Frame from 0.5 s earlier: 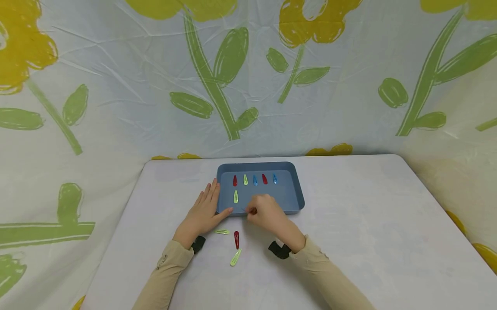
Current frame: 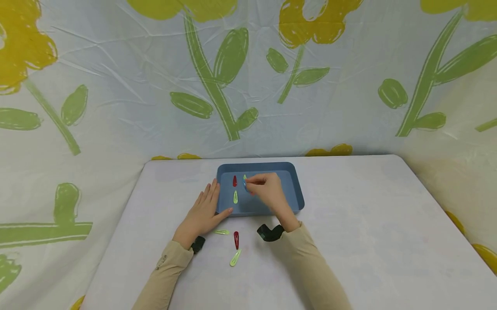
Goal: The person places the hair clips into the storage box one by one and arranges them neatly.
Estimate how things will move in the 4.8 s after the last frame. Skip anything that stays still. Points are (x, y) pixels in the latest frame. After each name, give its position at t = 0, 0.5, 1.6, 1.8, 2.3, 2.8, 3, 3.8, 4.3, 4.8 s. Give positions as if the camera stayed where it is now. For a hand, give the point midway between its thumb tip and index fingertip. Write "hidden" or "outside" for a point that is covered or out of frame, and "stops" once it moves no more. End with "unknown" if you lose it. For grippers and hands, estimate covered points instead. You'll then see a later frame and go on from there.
blue hair clip: (245, 185) (245, 190) (247, 196) stops
right hand: (246, 185) (248, 188) (249, 197) (250, 196) (243, 192) (234, 218) (235, 231) (234, 246) stops

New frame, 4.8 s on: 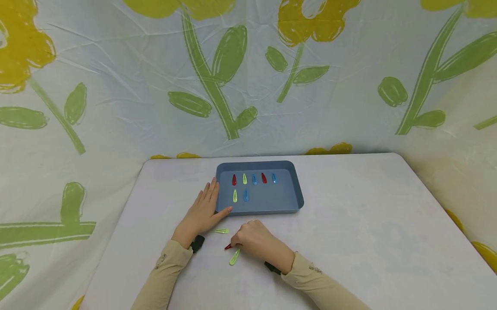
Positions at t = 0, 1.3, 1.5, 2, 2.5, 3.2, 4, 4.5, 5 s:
red hair clip: (230, 245) (242, 191) (247, 183) (256, 186) (258, 194) stops
right hand: (233, 248) (244, 195) (250, 186) (259, 188) (259, 194) (257, 194) (258, 193) (246, 204) (230, 252)

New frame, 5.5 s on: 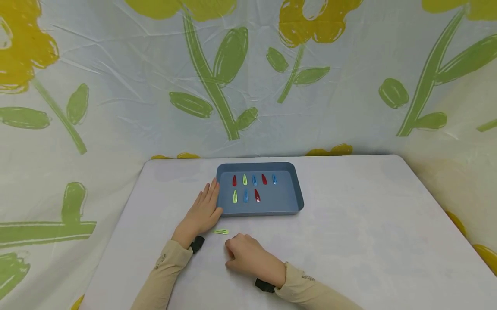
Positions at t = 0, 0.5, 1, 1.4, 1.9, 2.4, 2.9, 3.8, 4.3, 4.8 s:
light green hair clip: (237, 241) (240, 225) (243, 208) (260, 184) (267, 192) stops
right hand: (233, 263) (236, 255) (240, 209) (261, 184) (269, 192) (267, 195) (266, 195) (266, 194) (259, 190) (225, 221)

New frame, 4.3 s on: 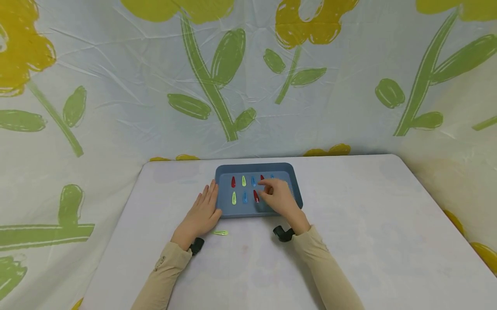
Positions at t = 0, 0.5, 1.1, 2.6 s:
right hand: (258, 190) (224, 222) (219, 236) unknown

